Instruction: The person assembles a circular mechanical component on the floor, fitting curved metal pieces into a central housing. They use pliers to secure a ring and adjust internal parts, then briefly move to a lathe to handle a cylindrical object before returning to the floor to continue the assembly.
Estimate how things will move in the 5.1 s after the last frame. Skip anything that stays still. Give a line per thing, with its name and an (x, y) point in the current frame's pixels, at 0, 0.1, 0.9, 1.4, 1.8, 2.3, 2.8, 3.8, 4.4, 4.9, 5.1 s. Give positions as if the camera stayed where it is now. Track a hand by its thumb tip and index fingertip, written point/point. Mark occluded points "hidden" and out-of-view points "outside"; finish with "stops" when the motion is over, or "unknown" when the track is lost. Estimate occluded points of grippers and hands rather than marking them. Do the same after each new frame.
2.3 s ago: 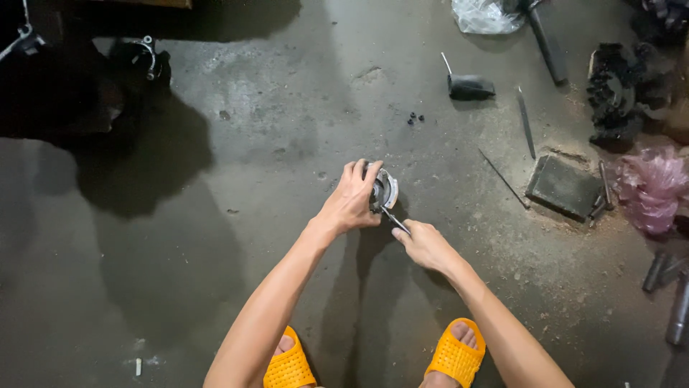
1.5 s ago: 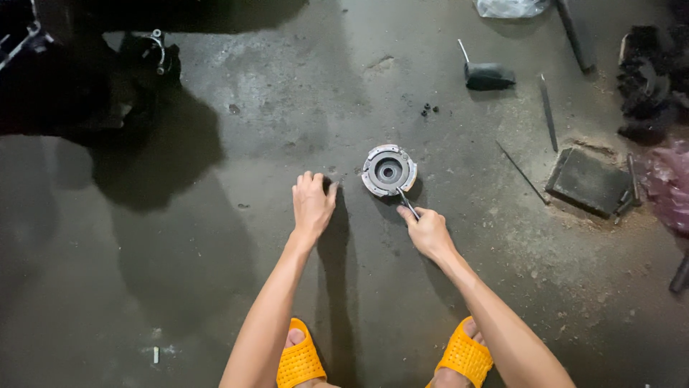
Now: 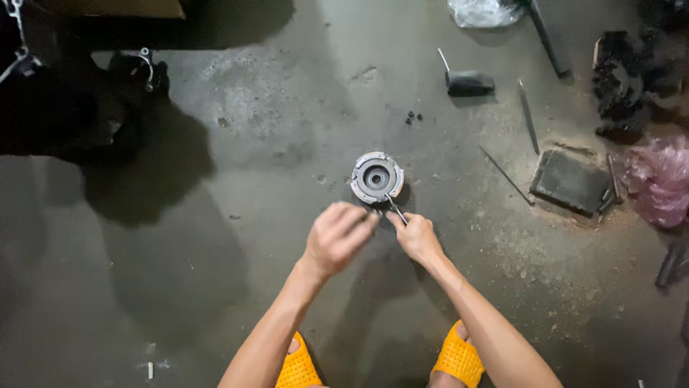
round metal clutch assembly: (377, 178) (376, 179) (379, 174) (381, 174) (381, 172) (384, 174) (384, 171) (385, 172) (399, 170) (381, 184) (382, 175)
pliers: (399, 213) (399, 214) (398, 214) (400, 212) (399, 211) (414, 219) (418, 207) (410, 206) (426, 178) (449, 167) (425, 133)
left hand: (373, 217)/(377, 219) (381, 228)/(382, 235) (378, 191)/(374, 189) (383, 196)/(379, 191) (381, 201)/(377, 188) (373, 200)/(379, 193) (376, 197)/(384, 193) (379, 196)/(385, 193) (365, 194)/(372, 183) (394, 215)/(378, 163) (365, 225)/(380, 170)
right hand: (390, 216)/(399, 236) (389, 216)/(397, 235) (392, 216)/(398, 235) (394, 216)/(402, 235) (393, 213)/(401, 234) (403, 217)/(409, 221) (410, 198)/(418, 201) (408, 200)/(423, 200) (424, 188)/(424, 185) (438, 169)/(440, 169) (430, 142)/(423, 131)

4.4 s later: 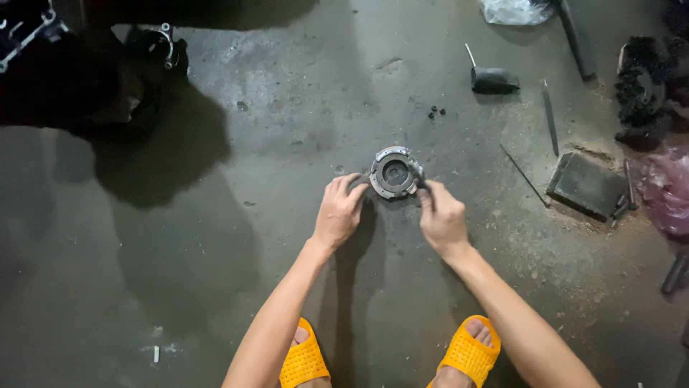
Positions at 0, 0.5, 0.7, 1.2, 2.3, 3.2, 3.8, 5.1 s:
round metal clutch assembly: (395, 172) (379, 187) (382, 179) (379, 160) (379, 160) (379, 160) (379, 160) (394, 179)
pliers: (421, 181) (441, 169) (418, 136) (396, 142) (370, 183) (370, 189) (438, 179) (405, 207)
left hand: (360, 196)/(367, 185) (388, 217)/(372, 165) (360, 227)/(376, 172) (359, 187)/(357, 168) (356, 174)/(353, 171) (357, 178)/(356, 177) (352, 194)/(344, 183) (332, 194)/(330, 186)
right hand: (419, 191)/(419, 187) (431, 171)/(433, 171) (423, 144)/(417, 134) (389, 159)/(393, 152) (375, 188)/(377, 205) (370, 187)/(378, 203) (422, 193)/(426, 197) (397, 214)/(407, 234)

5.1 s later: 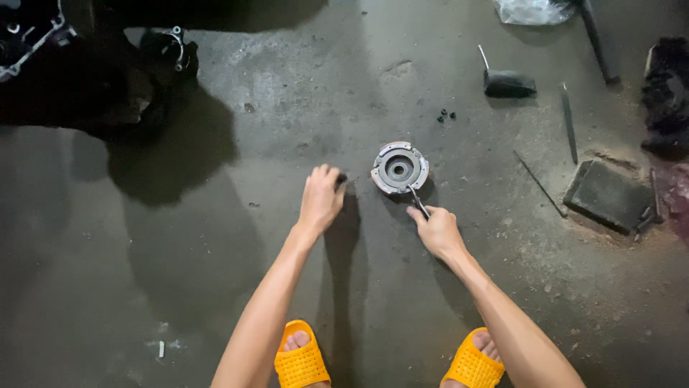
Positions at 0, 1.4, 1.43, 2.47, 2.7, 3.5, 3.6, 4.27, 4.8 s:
round metal clutch assembly: (399, 168) (396, 166) (396, 166) (392, 164) stops
left hand: (346, 187)/(345, 179) (389, 183)/(388, 182) (390, 183)/(388, 182) (388, 196)/(387, 184) (386, 195)/(387, 183) (384, 188)/(391, 185) stops
right hand: (411, 211)/(420, 233) (403, 213)/(406, 226) (403, 214)/(407, 226) (406, 212)/(410, 228) (411, 223)/(412, 232) (421, 196)/(428, 204) (422, 195)/(427, 202) (414, 193)/(430, 199) (416, 192)/(432, 199)

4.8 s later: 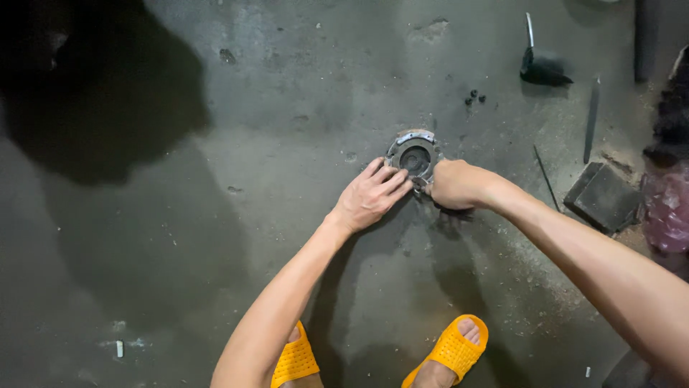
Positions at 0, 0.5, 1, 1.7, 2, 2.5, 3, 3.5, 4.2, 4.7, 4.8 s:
round metal clutch assembly: (415, 158) (414, 161) (412, 163) (410, 156) (404, 159) (439, 144) (429, 170) (434, 167) stops
pliers: (439, 203) (437, 210) (430, 203) (424, 196) (420, 194) (445, 168) (492, 156) (447, 85) (435, 184) (425, 186) (419, 194)
left hand: (402, 187)/(409, 180) (401, 190)/(408, 182) (402, 193)/(407, 186) (399, 188)/(405, 181) (394, 185)/(400, 179) (392, 177)/(404, 167) (437, 196)/(413, 146) (396, 188)/(392, 145) (394, 195)/(392, 188) (384, 176)/(381, 169) (387, 178)/(383, 174)
right hand: (432, 188)/(446, 193) (429, 194)/(446, 201) (430, 193)/(445, 199) (427, 191)/(441, 195) (418, 190)/(435, 192) (452, 181)/(456, 184) (473, 161)/(476, 158) (444, 100)/(453, 100) (417, 197)/(424, 192) (426, 197)/(422, 218) (421, 203)/(423, 224)

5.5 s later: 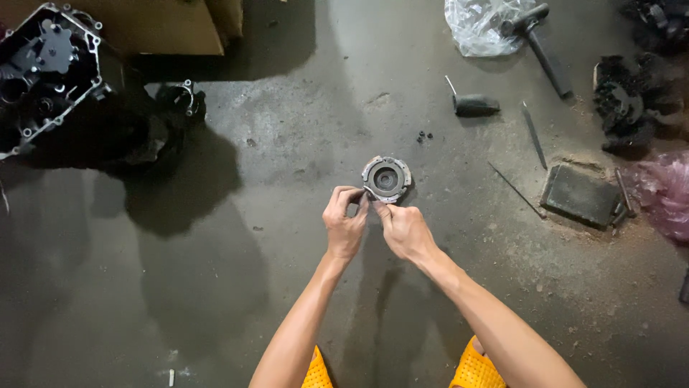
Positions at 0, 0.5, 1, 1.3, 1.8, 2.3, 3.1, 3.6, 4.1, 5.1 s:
round metal clutch assembly: (386, 179) (386, 179) (393, 163) (393, 166) (401, 161) (403, 161) (403, 164) (405, 164) (400, 165) (398, 165)
pliers: (380, 207) (431, 204) (422, 209) (415, 208) (419, 199) (420, 199) (417, 204) (418, 204) (413, 203) (410, 206)
left hand: (366, 194)/(364, 193) (345, 207)/(347, 204) (388, 195)/(391, 133) (380, 201)/(395, 139) (380, 182)/(378, 131) (349, 196)/(343, 194) (362, 194)/(362, 188) (361, 199)/(357, 193) (367, 202)/(365, 197) (393, 186)/(388, 180)
right hand: (374, 203)/(390, 232) (423, 206)/(424, 214) (422, 215)/(420, 221) (414, 213)/(411, 214) (411, 207)/(417, 224) (413, 205)/(416, 223) (410, 208)/(414, 227) (410, 208)/(416, 227) (407, 208)/(412, 226) (404, 212)/(410, 229)

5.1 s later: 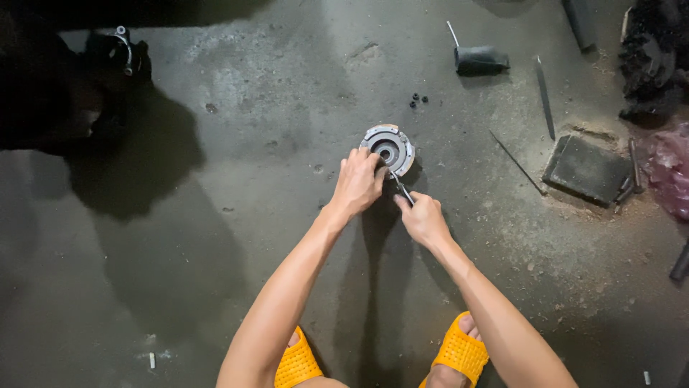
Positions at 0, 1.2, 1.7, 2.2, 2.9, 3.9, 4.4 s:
round metal clutch assembly: (388, 151) (388, 150) (380, 153) (381, 154) (370, 149) (372, 150) (388, 159)
pliers: (406, 193) (405, 189) (415, 211) (419, 195) (405, 189) (395, 186) (410, 176)
left hand: (385, 173)/(380, 166) (385, 183)/(384, 170) (378, 185)/(377, 171) (370, 184)/(379, 176) (364, 179)/(371, 174) (364, 182)/(374, 176) (361, 199)/(374, 178)
right hand: (400, 200)/(407, 218) (398, 195)/(405, 212) (409, 212)/(415, 211) (410, 183)/(415, 193) (397, 180)/(411, 181) (416, 191)/(422, 191) (415, 184)/(415, 182)

